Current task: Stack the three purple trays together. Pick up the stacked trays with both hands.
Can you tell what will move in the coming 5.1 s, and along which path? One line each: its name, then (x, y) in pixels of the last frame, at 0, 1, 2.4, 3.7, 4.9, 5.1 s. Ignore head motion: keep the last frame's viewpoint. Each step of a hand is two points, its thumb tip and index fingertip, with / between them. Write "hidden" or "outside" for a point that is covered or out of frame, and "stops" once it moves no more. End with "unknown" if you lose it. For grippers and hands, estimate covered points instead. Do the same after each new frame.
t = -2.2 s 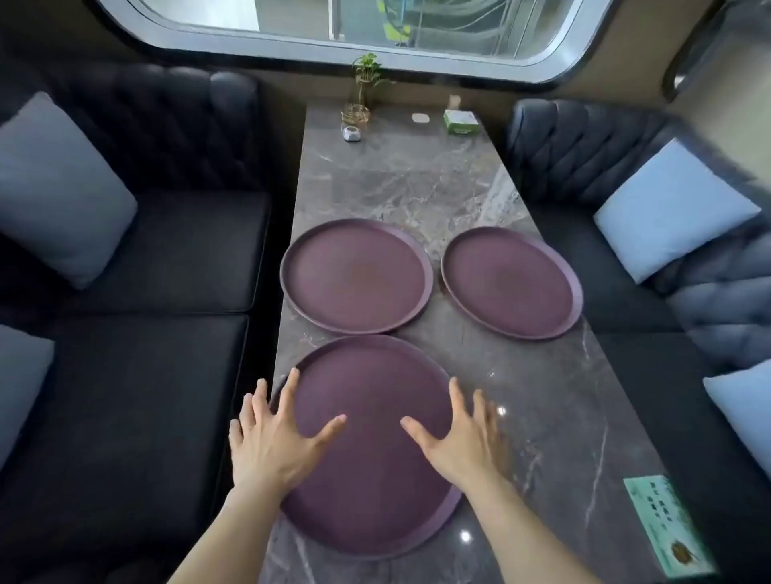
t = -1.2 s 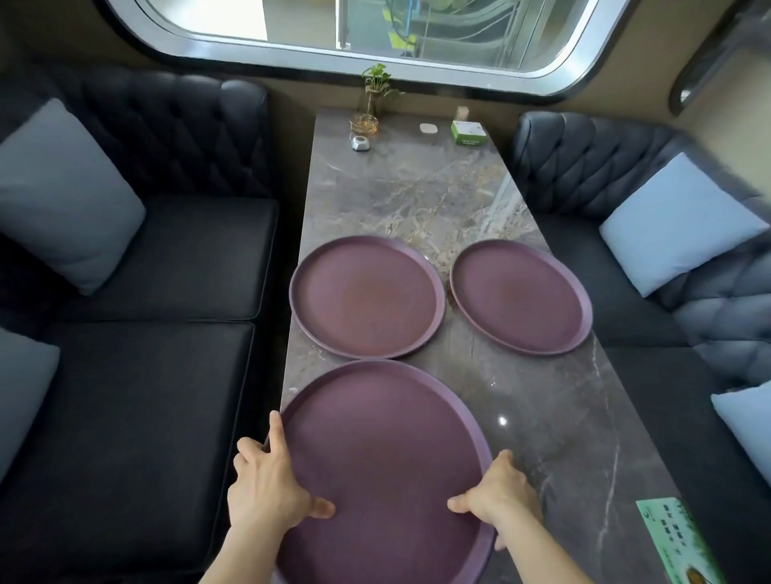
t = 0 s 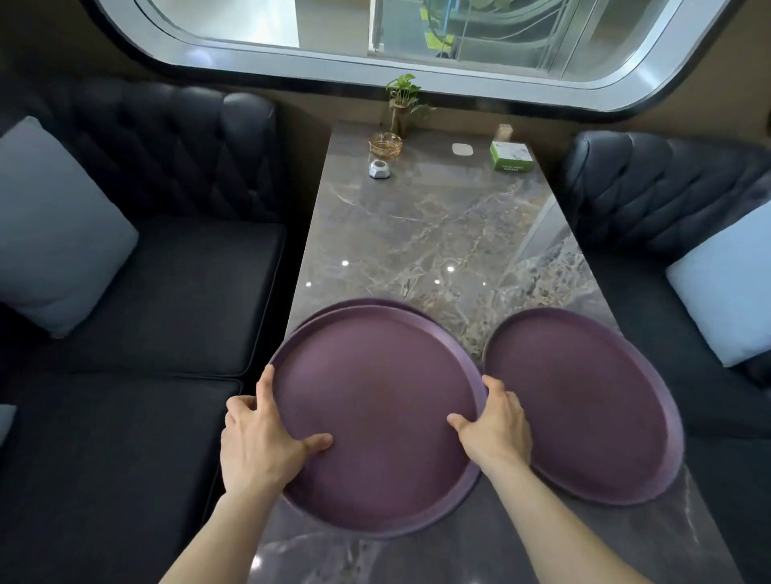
round purple tray: (375, 419) (368, 410) (622, 456) (581, 405) (574, 395) (584, 394)
left hand: (335, 435)/(266, 363) (331, 430)/(257, 370) (584, 466)/(484, 380) (492, 385)/(475, 374) (490, 390)/(474, 389) (521, 377)/(495, 344)
right hand: (451, 413)/(489, 377) (446, 413)/(474, 382) (699, 471)/(751, 439) (672, 414)/(674, 405) (666, 408)/(674, 406) (644, 397)/(677, 379)

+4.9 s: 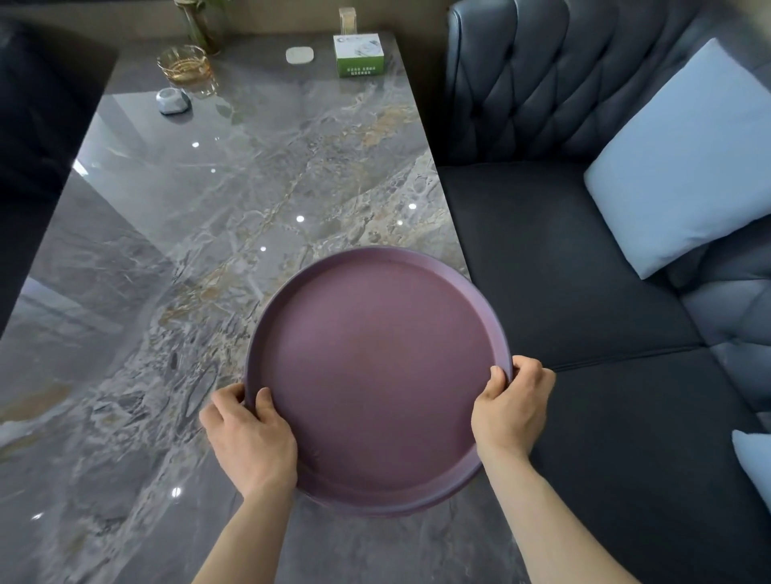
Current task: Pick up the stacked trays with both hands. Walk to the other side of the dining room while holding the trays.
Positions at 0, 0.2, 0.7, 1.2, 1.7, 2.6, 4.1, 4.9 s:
round purple tray: (378, 377) (379, 378) (377, 375) (380, 378) (381, 398) hidden hidden hidden
left hand: (260, 392)/(243, 393) (291, 371)/(248, 333) (376, 385)/(341, 333) (284, 343)/(241, 334) (281, 374)/(236, 361) unknown
right hand: (500, 370)/(512, 366) (467, 364)/(510, 333) (405, 381)/(429, 332) (475, 354)/(514, 352) (485, 358)/(525, 346) unknown

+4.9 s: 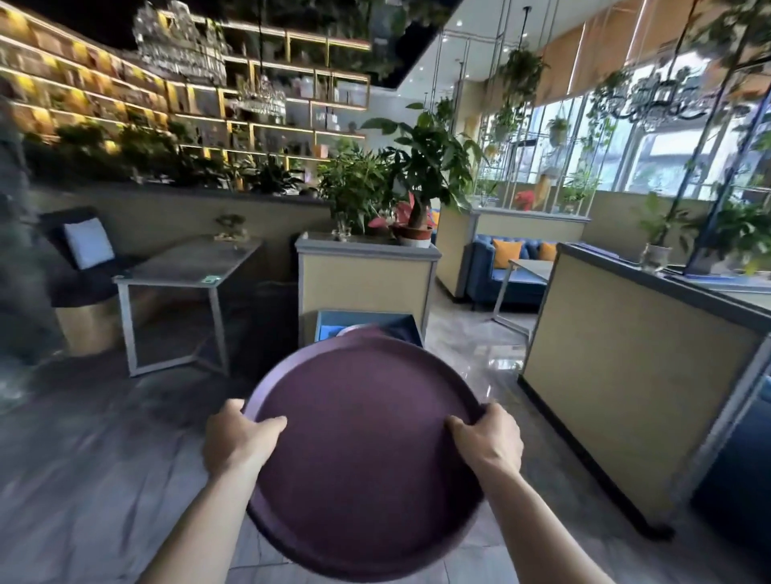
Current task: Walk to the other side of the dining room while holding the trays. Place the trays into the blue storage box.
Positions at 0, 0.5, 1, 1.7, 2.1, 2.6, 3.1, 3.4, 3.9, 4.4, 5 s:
round purple tray: (365, 455) (381, 393) (394, 336) (370, 307) (371, 320) (371, 337) stops
left hand: (283, 416)/(250, 410) (324, 369)/(301, 367) (351, 318)/(332, 319) (340, 296)/(328, 297) (344, 314)/(334, 316) (347, 334)/(334, 336) (347, 338)/(335, 341) (347, 338)/(335, 340) (354, 338)/(340, 327) (373, 342)/(360, 330) (374, 340)/(360, 328)
right hand: (451, 415)/(475, 417) (440, 367)/(456, 371) (436, 317)/(447, 321) (400, 296)/(410, 300) (400, 311)/(407, 313) (400, 328)/(406, 329) (400, 334)/(405, 334) (406, 334)/(403, 336) (392, 339)/(399, 327) (377, 341)/(386, 333) (399, 349)/(411, 346)

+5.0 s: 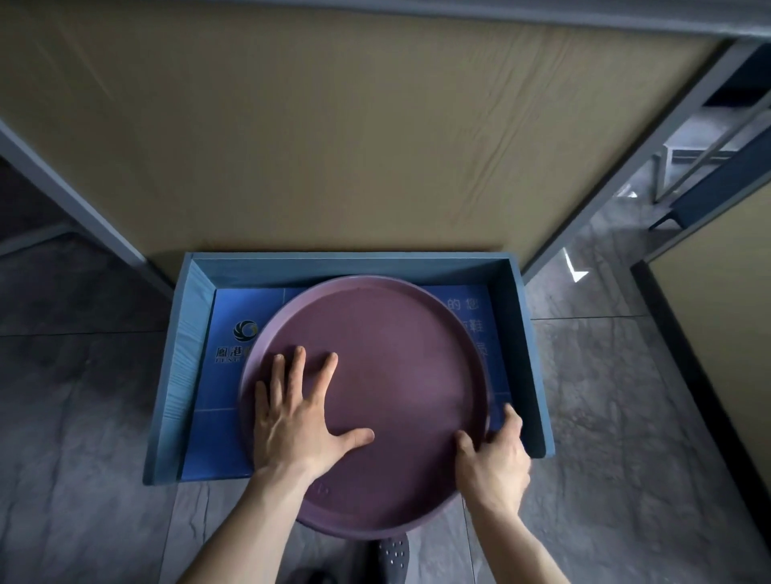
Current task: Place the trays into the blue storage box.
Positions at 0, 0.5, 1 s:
left hand: (375, 428)/(329, 347) (374, 429)/(329, 349) (238, 383)/(240, 385)
right hand: (461, 434)/(500, 408) (467, 433)/(480, 420) (464, 434)/(480, 419)

